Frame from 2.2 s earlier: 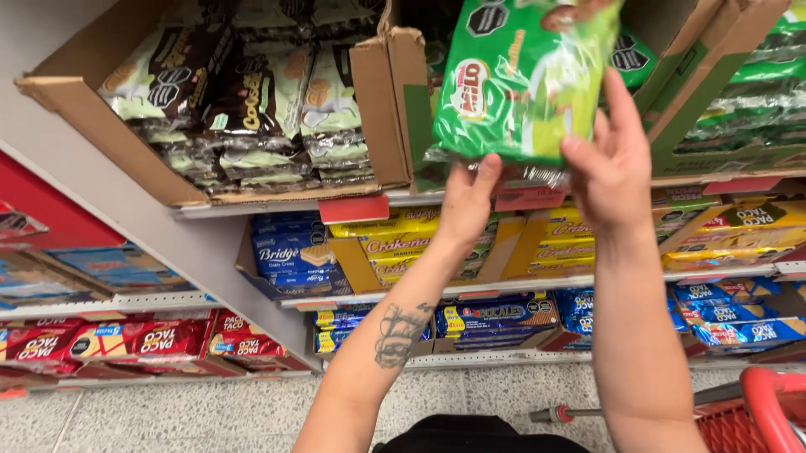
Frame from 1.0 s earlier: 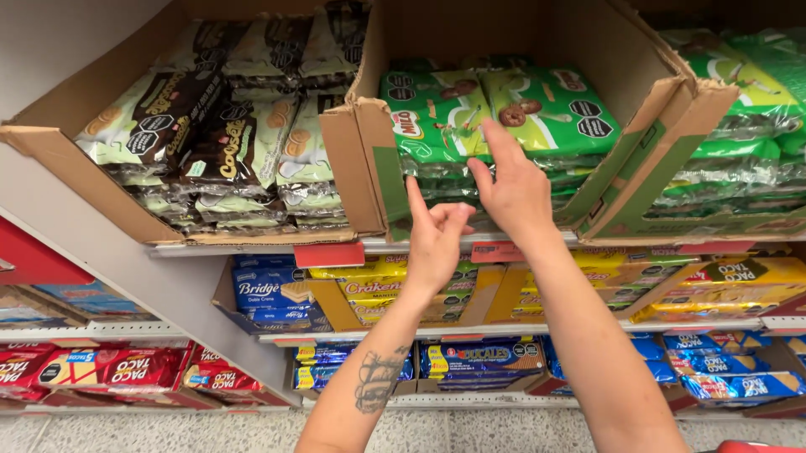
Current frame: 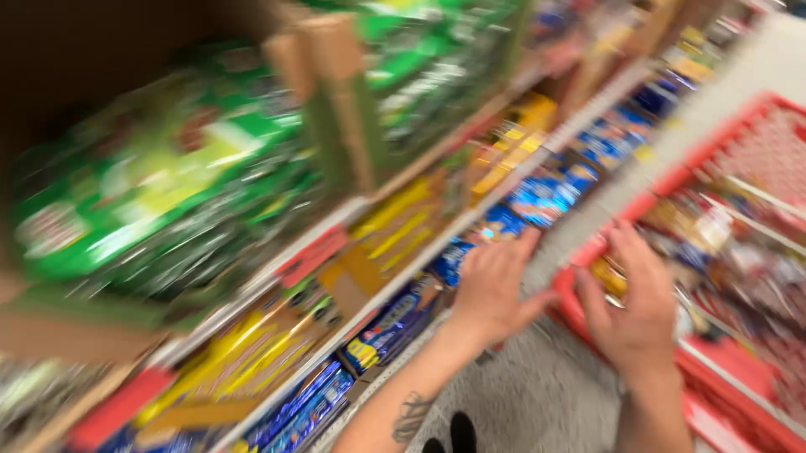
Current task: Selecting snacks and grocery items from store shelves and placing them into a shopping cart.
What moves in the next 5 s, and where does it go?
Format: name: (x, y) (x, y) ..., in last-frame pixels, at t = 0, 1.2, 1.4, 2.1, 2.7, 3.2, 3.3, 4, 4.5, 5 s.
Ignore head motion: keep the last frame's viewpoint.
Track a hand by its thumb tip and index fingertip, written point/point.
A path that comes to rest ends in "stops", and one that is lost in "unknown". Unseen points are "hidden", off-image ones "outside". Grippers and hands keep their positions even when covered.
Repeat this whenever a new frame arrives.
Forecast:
red shopping cart: (724, 264) outside outside outside outside outside outside outside outside hidden
left hand: (556, 299)/(530, 232) (707, 311)/(708, 294) (710, 284)/(708, 265) outside outside outside outside outside outside outside
right hand: (580, 273)/(615, 230) (766, 318)/(792, 344) (773, 281)/(794, 308) outside outside outside outside outside outside outside

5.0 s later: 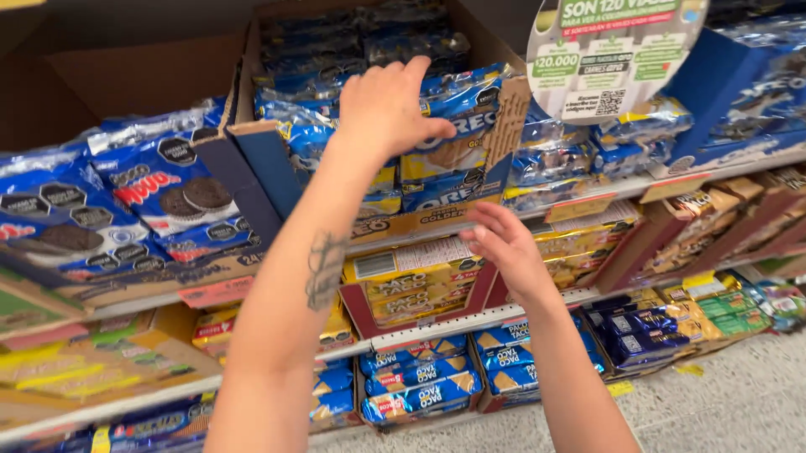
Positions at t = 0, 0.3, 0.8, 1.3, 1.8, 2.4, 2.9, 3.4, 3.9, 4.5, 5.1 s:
blue and yellow Oreo Golden pack: (451, 128) (444, 130) (420, 102) (419, 77) (433, 174) (471, 245) (465, 241) (454, 245) (556, 266) (515, 300) (501, 309)
left hand: (449, 134)/(420, 59) (447, 126)/(417, 79) (389, 38)/(381, 47) (347, 54)/(350, 62) (379, 188)/(358, 163) (435, 304)/(433, 232) (446, 283)/(422, 234) (446, 278)/(410, 239) (491, 299)/(468, 272) (486, 314)/(476, 291) (468, 309)/(463, 292)
right hand: (480, 229)/(478, 204) (469, 207)/(466, 182) (433, 179)/(419, 163) (429, 135)/(447, 97) (443, 231)/(436, 187) (475, 261)/(516, 238) (484, 245)/(547, 227) (461, 271)/(504, 228) (563, 290)/(558, 259) (550, 310)/(539, 292) (554, 320)/(540, 305)

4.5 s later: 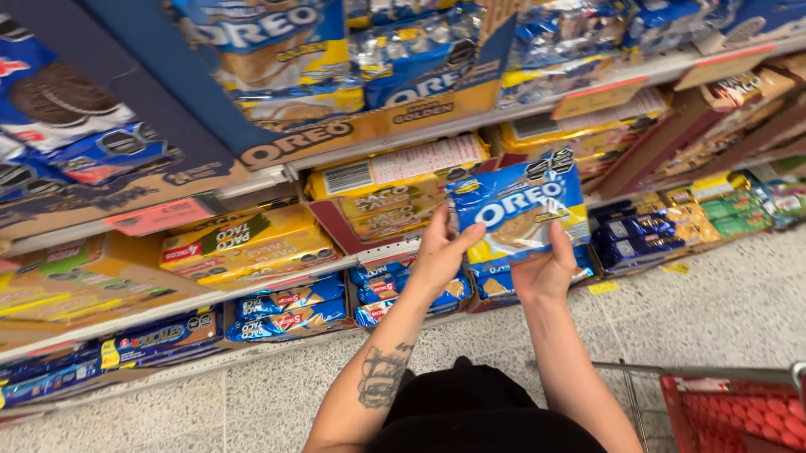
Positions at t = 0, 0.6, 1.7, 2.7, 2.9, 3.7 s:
blue and yellow Oreo Golden pack: (516, 209) (501, 218) (519, 214) (417, 134) (382, 108) outside
left hand: (481, 227)/(471, 200) (461, 222)/(456, 201) (488, 220)/(467, 192) (385, 187)/(335, 147) (356, 170)/(289, 127) (374, 50)/(320, 49)
right hand: (557, 224)/(546, 202) (560, 235)/(545, 217) (589, 222)/(566, 207) (482, 172)/(495, 117) (449, 145)/(471, 88) (419, 69)/(437, 22)

